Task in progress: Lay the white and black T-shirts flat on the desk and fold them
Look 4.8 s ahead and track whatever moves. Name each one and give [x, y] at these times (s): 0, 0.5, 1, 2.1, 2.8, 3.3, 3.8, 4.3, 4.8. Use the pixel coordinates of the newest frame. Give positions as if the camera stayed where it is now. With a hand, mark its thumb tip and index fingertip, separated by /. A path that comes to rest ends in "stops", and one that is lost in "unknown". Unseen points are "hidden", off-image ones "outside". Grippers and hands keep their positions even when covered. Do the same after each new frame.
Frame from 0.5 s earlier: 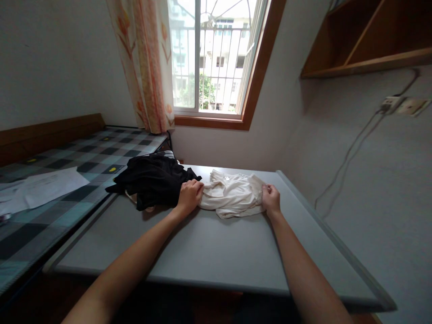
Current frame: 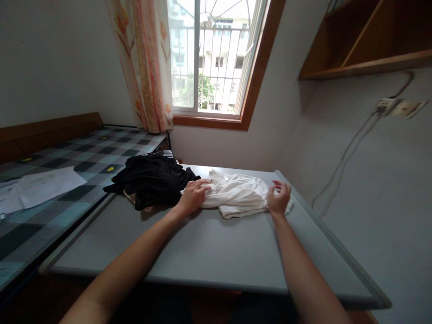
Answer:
white T-shirt: [236, 194] [235, 194] [236, 200] [234, 200] [234, 200] [232, 200] [230, 199] [228, 200] [226, 209]
left hand: [202, 192]/[210, 188] [204, 189]/[205, 189] [205, 186]/[205, 194] [204, 202]/[210, 202] [204, 200]/[210, 200] [198, 188]/[200, 185] [180, 174]/[187, 169] [197, 182]/[206, 176] [200, 195]/[200, 188]
right hand: [271, 188]/[272, 182] [249, 190]/[247, 191] [266, 184]/[262, 189] [248, 193]/[249, 193] [249, 193]/[249, 193] [249, 193]/[249, 193] [249, 193]/[249, 194] [248, 193]/[249, 193] [250, 196]/[247, 199]

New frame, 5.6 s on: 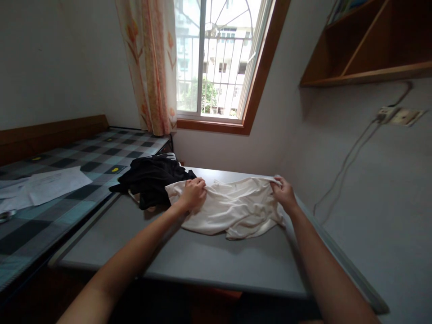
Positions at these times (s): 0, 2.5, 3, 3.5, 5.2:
white T-shirt: [231, 207] [265, 196] [261, 134] [285, 187] [255, 225]
left hand: [203, 190]/[206, 189] [207, 155]/[212, 150] [210, 124]/[214, 116] [223, 134]/[230, 126] [213, 168]/[213, 163]
right hand: [269, 181]/[268, 179] [313, 159]/[303, 151] [307, 126]/[310, 118] [358, 144]/[348, 139] [277, 168]/[284, 161]

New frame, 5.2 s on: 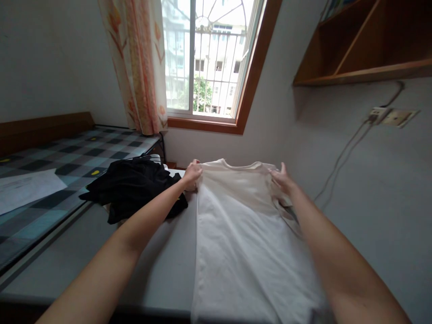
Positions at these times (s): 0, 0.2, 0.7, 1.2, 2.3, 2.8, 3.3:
left hand: [201, 171]/[200, 165] [206, 187]/[205, 180] [197, 186]/[195, 183] [176, 171]/[180, 168] [188, 192]/[182, 193] [220, 203]/[216, 189] [220, 203]/[217, 190]
right hand: [268, 171]/[275, 163] [254, 186]/[259, 177] [239, 197]/[244, 189] stops

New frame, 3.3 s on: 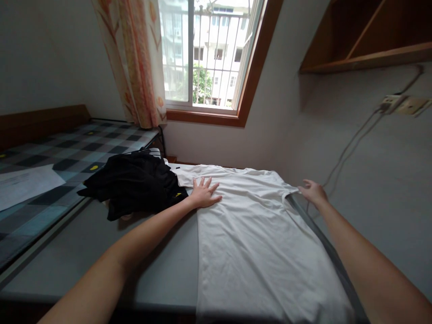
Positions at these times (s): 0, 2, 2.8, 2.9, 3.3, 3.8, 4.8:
white T-shirt: [250, 236] [252, 237] [250, 235] [250, 235] [249, 234] [247, 233] [241, 231]
right hand: [296, 184]/[300, 181] [323, 243]/[312, 241] [373, 308]/[385, 303] unknown

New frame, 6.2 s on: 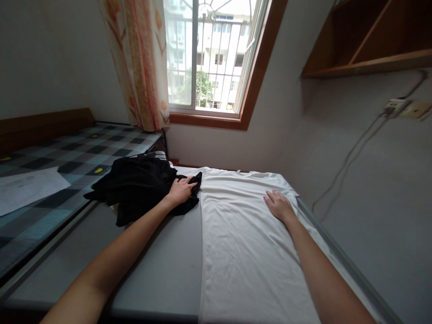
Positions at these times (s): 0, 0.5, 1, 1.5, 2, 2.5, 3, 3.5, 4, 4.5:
left hand: [191, 191]/[199, 184] [211, 197]/[214, 188] [223, 223]/[223, 202] [224, 233]/[225, 208] [201, 198]/[197, 180] [178, 176]/[184, 173] [178, 167]/[184, 162] [202, 195]/[198, 181] stops
right hand: [265, 197]/[266, 192] [268, 194]/[271, 190] [266, 198]/[272, 192] [269, 205]/[274, 197] [269, 205]/[271, 196] [225, 199]/[222, 191] [182, 206]/[184, 199] [267, 188]/[276, 185] [270, 190]/[277, 185] [251, 187]/[257, 182]

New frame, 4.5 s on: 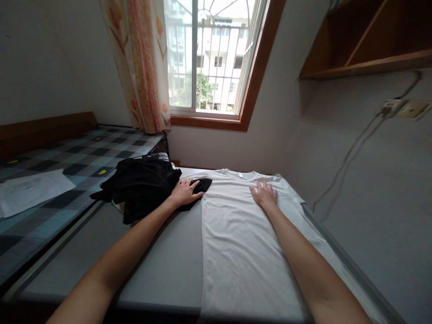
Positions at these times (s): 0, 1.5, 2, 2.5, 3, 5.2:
black T-shirt with small logo: [146, 185] [161, 178] [161, 185] [183, 146] [243, 204] [228, 149]
left hand: [203, 193]/[200, 181] [174, 158]/[175, 154] [176, 178]/[176, 171] [177, 120]/[175, 117] [225, 200]/[229, 191] [179, 98]/[180, 102]
right hand: [251, 186]/[257, 181] [239, 190]/[241, 186] [239, 190]/[241, 186] [240, 190]/[241, 187] [262, 189]/[256, 187] [308, 130]/[304, 123]

